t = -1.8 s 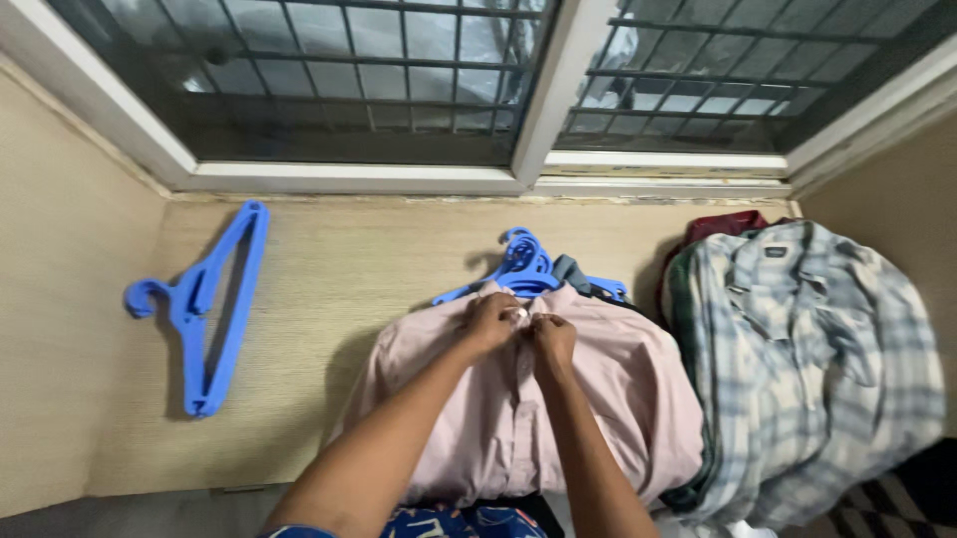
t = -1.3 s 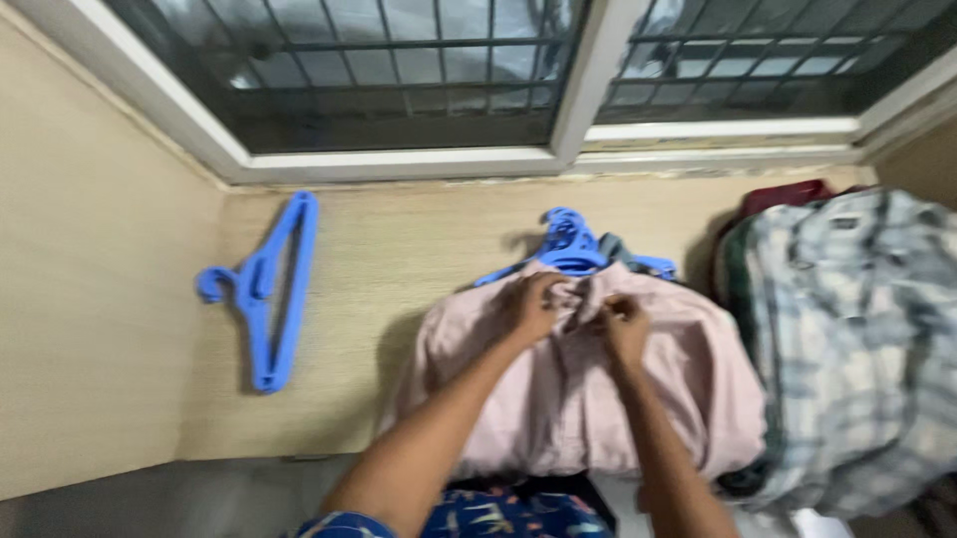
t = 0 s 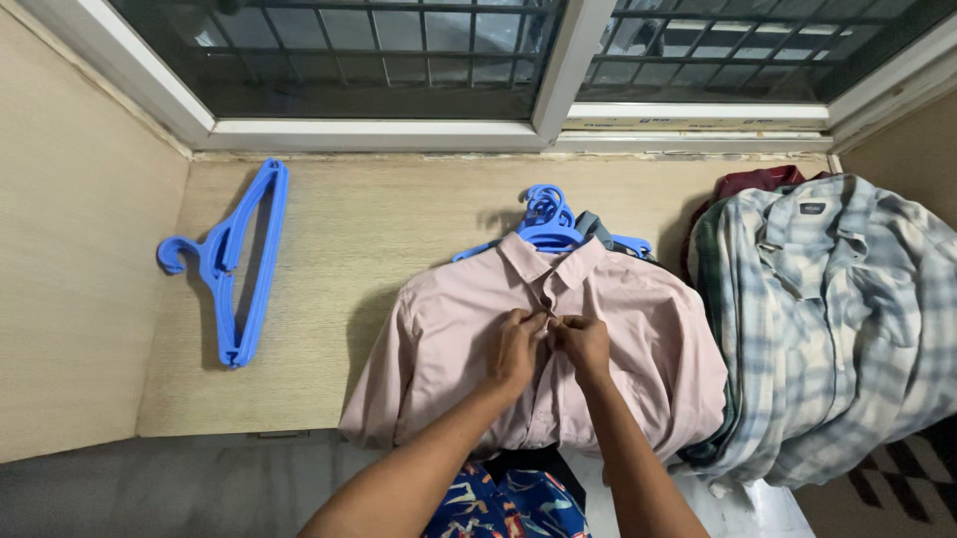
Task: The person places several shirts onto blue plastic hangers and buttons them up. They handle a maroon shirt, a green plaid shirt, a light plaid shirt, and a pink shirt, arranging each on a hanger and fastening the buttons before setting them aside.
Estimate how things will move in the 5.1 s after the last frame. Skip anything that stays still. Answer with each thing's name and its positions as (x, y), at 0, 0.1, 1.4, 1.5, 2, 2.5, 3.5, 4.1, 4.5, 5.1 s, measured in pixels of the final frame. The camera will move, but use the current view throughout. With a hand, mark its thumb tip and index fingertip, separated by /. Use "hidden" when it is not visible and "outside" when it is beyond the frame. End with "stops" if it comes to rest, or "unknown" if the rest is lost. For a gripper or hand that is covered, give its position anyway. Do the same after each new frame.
pink shirt: (541, 351) (544, 352) (538, 356) (536, 359) (537, 358) (536, 357) (548, 367) (541, 373) (543, 371) (550, 376)
left hand: (534, 333)/(545, 320) (535, 334)/(544, 320) (537, 323)/(538, 324) (539, 322)/(538, 324) (540, 319)/(542, 323) (541, 318)/(545, 325) (530, 392)/(534, 383) (539, 375)/(540, 371) (542, 380)/(545, 376) (554, 380)/(553, 381)
right hand: (553, 319)/(550, 327) (554, 321)/(549, 329) (554, 321)/(554, 332) (554, 323)/(549, 332) (552, 320)/(551, 325) (547, 329)/(551, 332) (562, 362)/(563, 357) (558, 369)/(573, 360) (554, 371)/(572, 367) (572, 376)/(586, 376)

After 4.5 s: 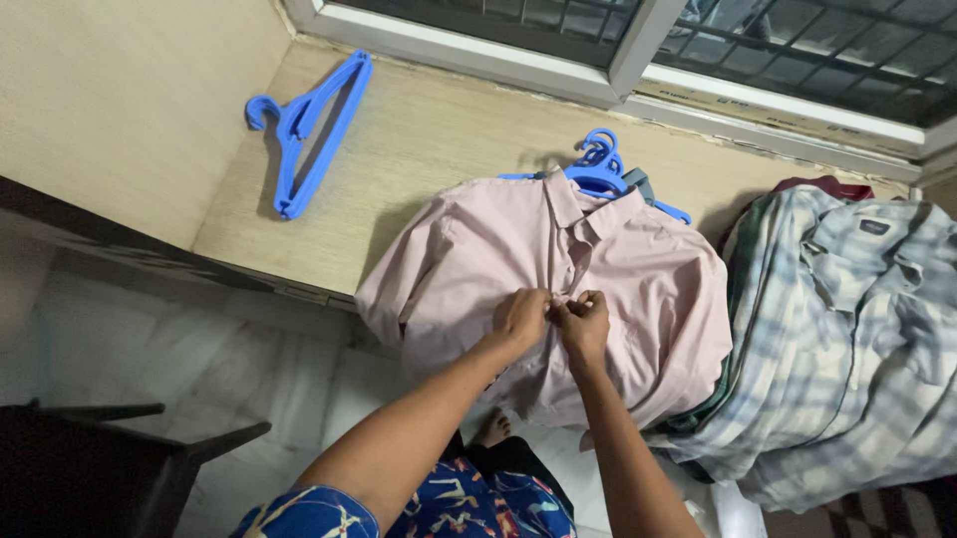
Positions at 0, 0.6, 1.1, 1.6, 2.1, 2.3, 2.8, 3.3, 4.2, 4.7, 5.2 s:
pink shirt: (550, 299) (559, 311) (550, 308) (548, 315) (552, 298) (549, 294) (560, 299) (555, 304) (555, 301) (498, 265) (498, 265)
blue plastic hanger: (595, 178) (595, 178) (595, 178) (595, 178) (594, 174) (590, 176) (595, 208) (613, 213) (612, 226) (595, 126) (522, 96)
left hand: (547, 306)/(551, 304) (558, 315)/(557, 318) (533, 284)/(535, 284) (537, 253)/(539, 257) (571, 233)/(551, 224) (543, 220)/(528, 217) (490, 170)/(484, 167) (484, 190)/(482, 186) (481, 239)/(479, 248) (476, 128)/(464, 108) (389, 143)/(379, 135)
right hand: (561, 302)/(579, 302) (577, 319)/(590, 320) (598, 306)/(602, 306) (600, 233)/(604, 227) (589, 200)/(605, 159) (610, 198)/(602, 155) (621, 209)/(603, 190) (658, 199)/(632, 180) (647, 213)/(624, 194) (642, 125)/(632, 91) (557, 59)/(534, 34)

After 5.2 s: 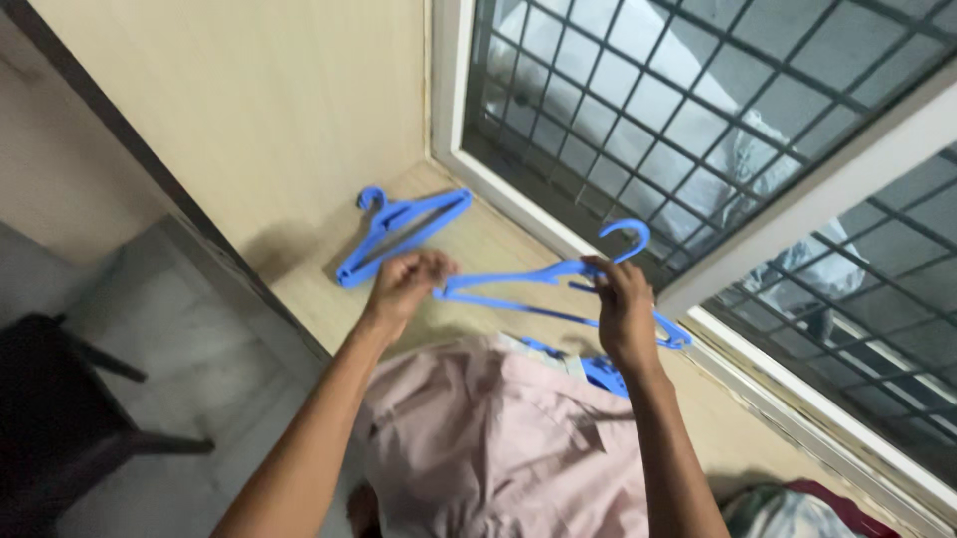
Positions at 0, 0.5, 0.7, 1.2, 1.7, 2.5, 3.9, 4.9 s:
pink shirt: (505, 441) (505, 441) (505, 441) (505, 441) (505, 441) (505, 441) (510, 486) (506, 537)
blue plastic hanger: (565, 291) (471, 239) (429, 211) (419, 220) (414, 225) stops
left hand: (448, 274)/(444, 265) (369, 266)/(378, 262) (335, 247)/(345, 251) (344, 242)/(343, 247) (352, 232)/(349, 236) (408, 225)/(405, 210) (481, 370)/(500, 343) (449, 471)/(493, 428)
right hand: (600, 282)/(589, 258) (444, 209)/(466, 176) (423, 226)/(461, 210) (400, 232)/(411, 230) (398, 226)/(409, 227) (455, 217)/(457, 219) (640, 454)/(648, 438) outside

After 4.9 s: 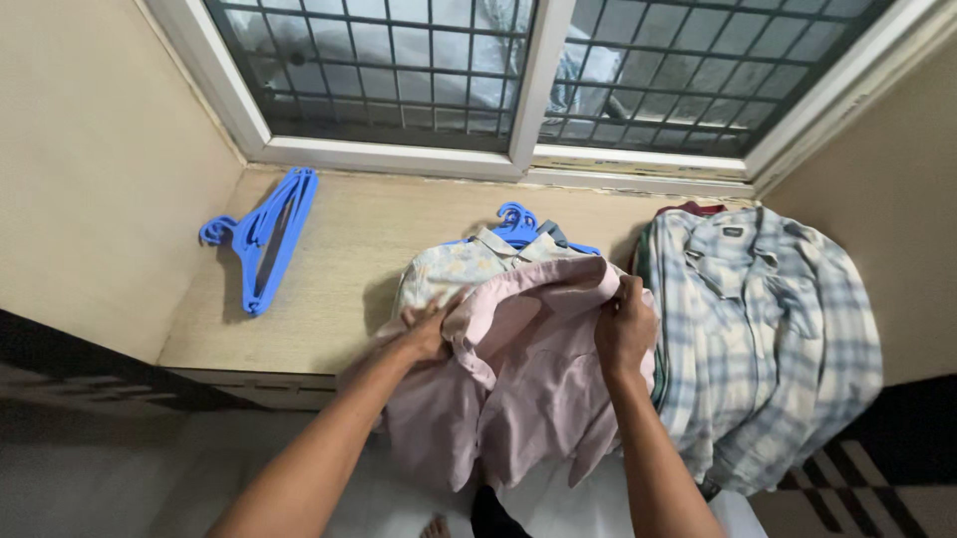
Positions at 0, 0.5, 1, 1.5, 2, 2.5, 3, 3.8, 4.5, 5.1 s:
pink shirt: (523, 366) (588, 421) outside outside outside outside (886, 325) (796, 292) (791, 292) (719, 244)
left hand: (454, 351)/(462, 300) (547, 363)/(539, 351) (789, 478)/(774, 458) outside outside/(947, 518) (907, 369)/(889, 367) (831, 237)/(822, 234) (723, 213)/(702, 195) (706, 225)/(699, 203) (614, 214)/(597, 179)
right hand: (618, 296)/(621, 284) (791, 412)/(799, 404) outside outside outside outside outside (852, 225)/(856, 205) (782, 236)/(785, 222) (661, 215)/(658, 196)

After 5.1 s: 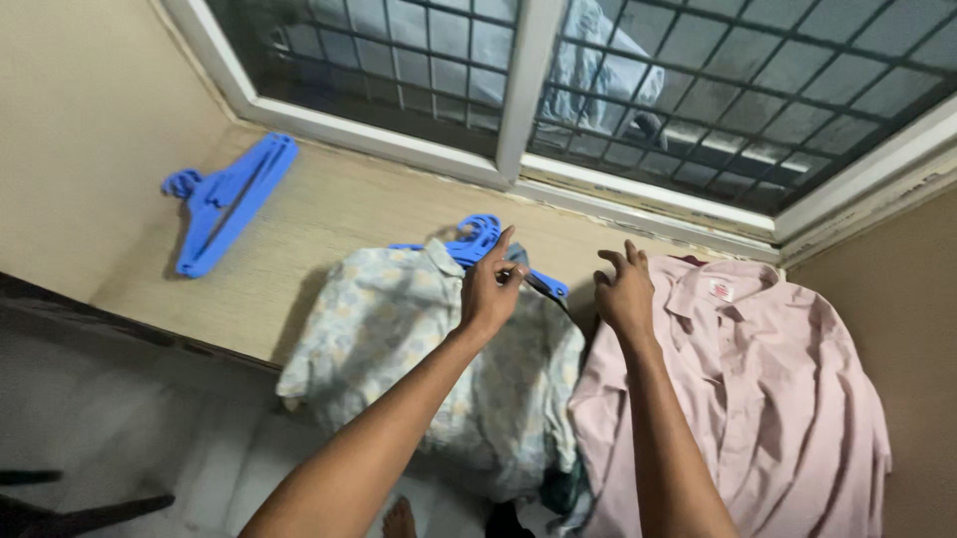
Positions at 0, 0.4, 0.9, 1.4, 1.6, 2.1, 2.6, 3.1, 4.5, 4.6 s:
pale floral shirt: (426, 366) (441, 377) (457, 368) (460, 357) (460, 353) (453, 371) (450, 375) (450, 377) (461, 385) (466, 380)
left hand: (524, 270)/(512, 227) (394, 283)/(402, 273) (398, 291)/(405, 287) (411, 291)/(418, 279) (413, 288)/(418, 279) (411, 272)/(427, 260) (432, 273)/(442, 264) (429, 288)/(436, 287) (437, 280)/(441, 281) (440, 274)/(442, 276)
right hand: (600, 278)/(603, 254) (424, 332)/(429, 330) (418, 320)/(422, 302) (453, 290)/(462, 262) (457, 284)/(459, 253) (434, 275)/(443, 255) (431, 265)/(439, 266) (422, 265)/(438, 254) (470, 290)/(464, 293) (472, 285)/(465, 288)

